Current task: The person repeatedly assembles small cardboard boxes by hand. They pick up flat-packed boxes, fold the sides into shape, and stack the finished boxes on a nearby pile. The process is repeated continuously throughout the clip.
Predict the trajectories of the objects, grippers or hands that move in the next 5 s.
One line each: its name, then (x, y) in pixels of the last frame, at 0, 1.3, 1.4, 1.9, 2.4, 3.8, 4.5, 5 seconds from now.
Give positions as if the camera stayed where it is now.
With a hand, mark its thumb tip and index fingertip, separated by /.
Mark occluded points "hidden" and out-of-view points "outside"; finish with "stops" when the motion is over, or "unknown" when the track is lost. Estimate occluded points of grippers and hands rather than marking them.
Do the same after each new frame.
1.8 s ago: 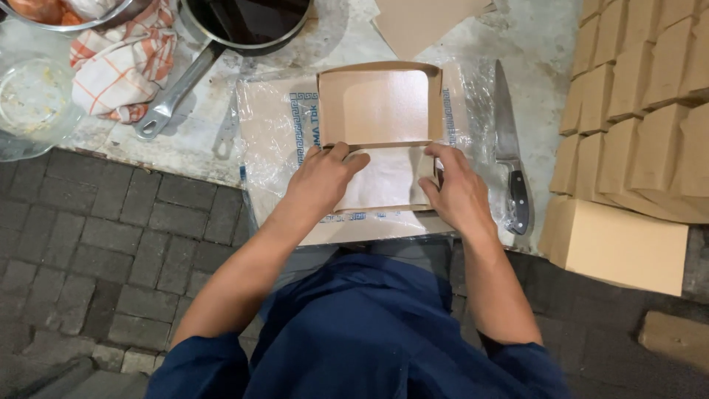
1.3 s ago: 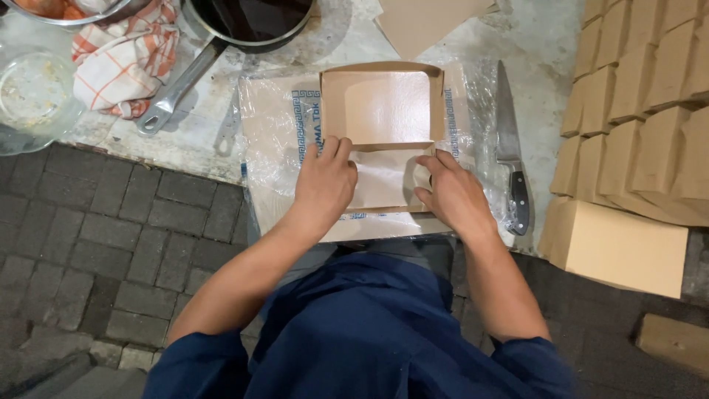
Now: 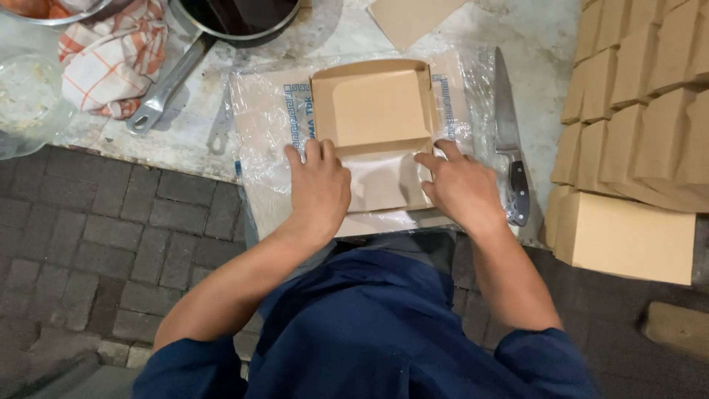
brown cardboard food box: (373, 140) (376, 138) (385, 149) (380, 160) (377, 154) (436, 155) (704, 246) (663, 240)
left hand: (334, 177)/(329, 173) (327, 111)/(321, 89) (328, 150)/(330, 103) (332, 203)/(337, 158) (344, 201)/(332, 162) (395, 211)/(382, 173) (579, 253)/(673, 270) (405, 99)/(410, 76)
right hand: (425, 186)/(419, 158) (442, 172)/(454, 143) (434, 218)/(457, 150) (417, 169)/(451, 137) (373, 207)/(399, 148) (415, 222)/(420, 183) (370, 201)/(369, 186) (372, 204)/(375, 186)

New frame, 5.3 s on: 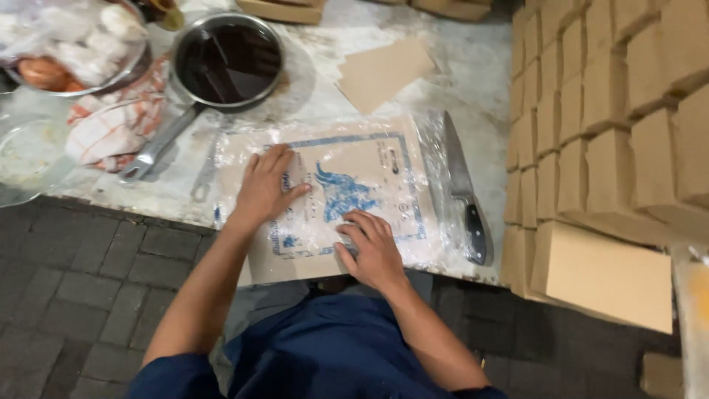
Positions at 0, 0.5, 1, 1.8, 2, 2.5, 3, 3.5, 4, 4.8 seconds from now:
brown cardboard food box: hidden hidden outside (348, 186) (349, 186) (329, 195) (300, 189) (292, 181) (291, 165) (291, 165)
glossy paper liner sheet: hidden hidden hidden hidden hidden hidden (377, 73) (377, 73) (372, 70) (308, 166)
left hand: (309, 188)/(293, 154) (302, 181)/(292, 156) (296, 173)/(290, 152) (336, 224)/(337, 201) (332, 221)/(333, 195) (289, 153)/(293, 157) (247, 134)/(252, 137) (278, 210)/(252, 176) (262, 204)/(241, 176) (303, 192)/(293, 164)
right hand: (338, 246)/(339, 231) (325, 63)/outside outside (389, 222)/(422, 179) (385, 218)/(426, 178) (381, 226)/(391, 197) (365, 113)/(380, 97) (357, 111)/(370, 95) (367, 94)/(370, 92) (306, 219)/(310, 197)

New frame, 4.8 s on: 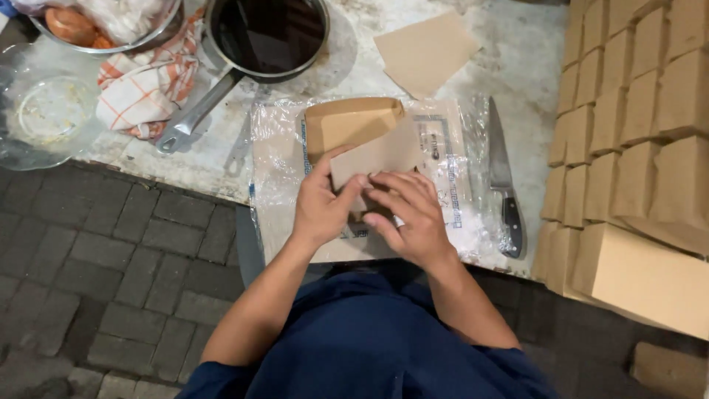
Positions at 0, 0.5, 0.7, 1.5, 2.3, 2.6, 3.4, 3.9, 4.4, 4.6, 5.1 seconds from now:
brown cardboard food box: (357, 150) (357, 150) (357, 150) (359, 174) (354, 178) (356, 178) (353, 183) (349, 181) (352, 165) (376, 180) (394, 186)
glossy paper liner sheet: (377, 158) (365, 193) (364, 201) (348, 213) (350, 220) (356, 219) (354, 223) (353, 220) (366, 204) (387, 214) hidden
left hand: (360, 182)/(349, 152) (331, 193)/(329, 177) (330, 195)/(320, 180) (318, 192)/(306, 190) (316, 210)/(306, 196) (323, 237)/(321, 211) (301, 237)/(307, 211) (314, 251)/(312, 209) (313, 166)/(293, 147) (330, 217)/(323, 168) (356, 242)/(349, 206)
right hand: (365, 212)/(370, 189) (415, 202)/(428, 181) (413, 214)/(425, 195) (382, 247)/(385, 241) (387, 243)/(386, 230) (397, 237)/(394, 212) (398, 232)/(395, 206) (394, 232)/(392, 198) (402, 220)/(422, 171) (415, 220)/(432, 181) (426, 191)/(427, 169)

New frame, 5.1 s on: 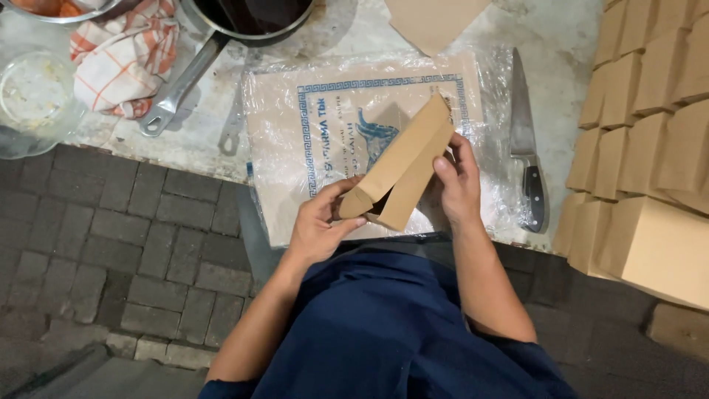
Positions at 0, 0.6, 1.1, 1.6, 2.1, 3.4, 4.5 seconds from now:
brown cardboard food box: (401, 163) (395, 147) (387, 156) (573, 256) (697, 256) hidden (699, 258)
brown cardboard food box: hidden hidden hidden hidden hidden outside (395, 161)
left hand: (364, 219)/(354, 181) (368, 209)/(357, 176) (395, 224)/(373, 171) (538, 319)/(579, 329) (652, 296)/outside (300, 142)/(301, 132) (359, 208)/(365, 167)
right hand: (439, 160)/(441, 135) (377, 202)/(384, 186) (419, 248)/(416, 156) (436, 196)/(464, 181) (398, 192)/(403, 176) outside (430, 189)/(463, 141)

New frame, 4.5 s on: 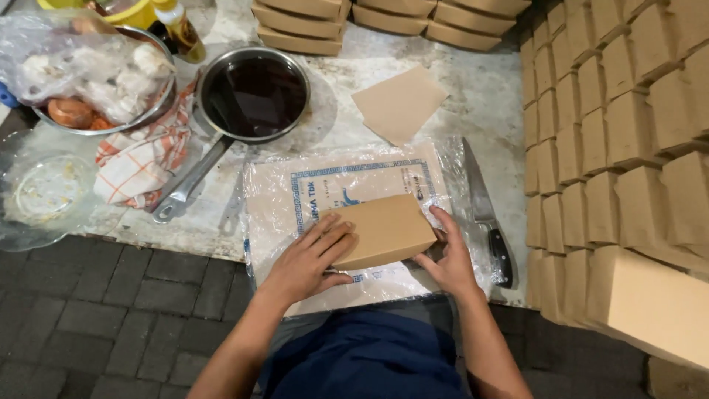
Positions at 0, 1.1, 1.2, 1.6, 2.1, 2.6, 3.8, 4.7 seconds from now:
brown cardboard food box: (380, 231) (351, 229) (341, 226) (335, 220) (343, 211) stops
glossy paper liner sheet: (399, 105) (399, 105) (399, 105) (398, 105) (395, 212) (363, 243) (351, 246) (355, 248)
left hand: (352, 274)/(356, 237) (281, 180)/(299, 186) (264, 180)/(285, 186) (311, 249)/(274, 221) (332, 260)/(316, 244) (319, 262)/(308, 244) (310, 266)/(308, 260) (306, 261)/(303, 261)
right hand: (413, 253)/(435, 211) (419, 261)/(410, 223) (428, 230)/(420, 199) (392, 142)/(396, 133) (381, 249)/(381, 241) (346, 294)/(350, 278) (394, 255)/(384, 231) (394, 246)/(388, 222)

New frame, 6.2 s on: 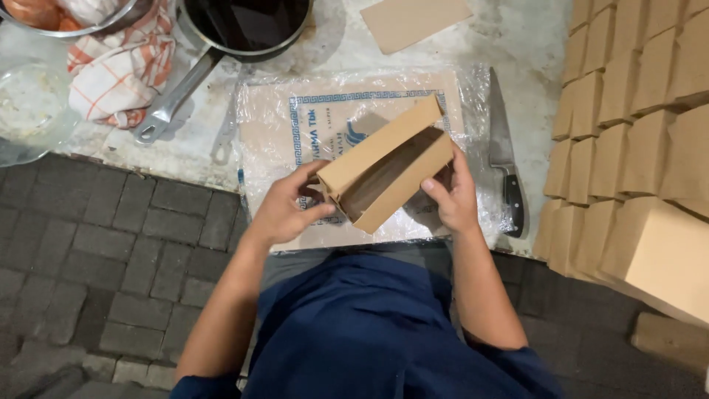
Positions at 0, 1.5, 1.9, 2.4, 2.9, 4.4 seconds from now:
brown cardboard food box: (387, 164) (367, 156) (414, 166) outside outside outside
left hand: (334, 207)/(330, 159) (364, 225)/(341, 176) (396, 228)/(381, 176) (671, 354)/outside (631, 311)/(623, 212) (490, 242)/(485, 177)
right hand: (425, 179)/(446, 137) (365, 215)/(372, 148) (451, 244)/(439, 162) (411, 266)/(405, 255) (671, 371)/outside outside

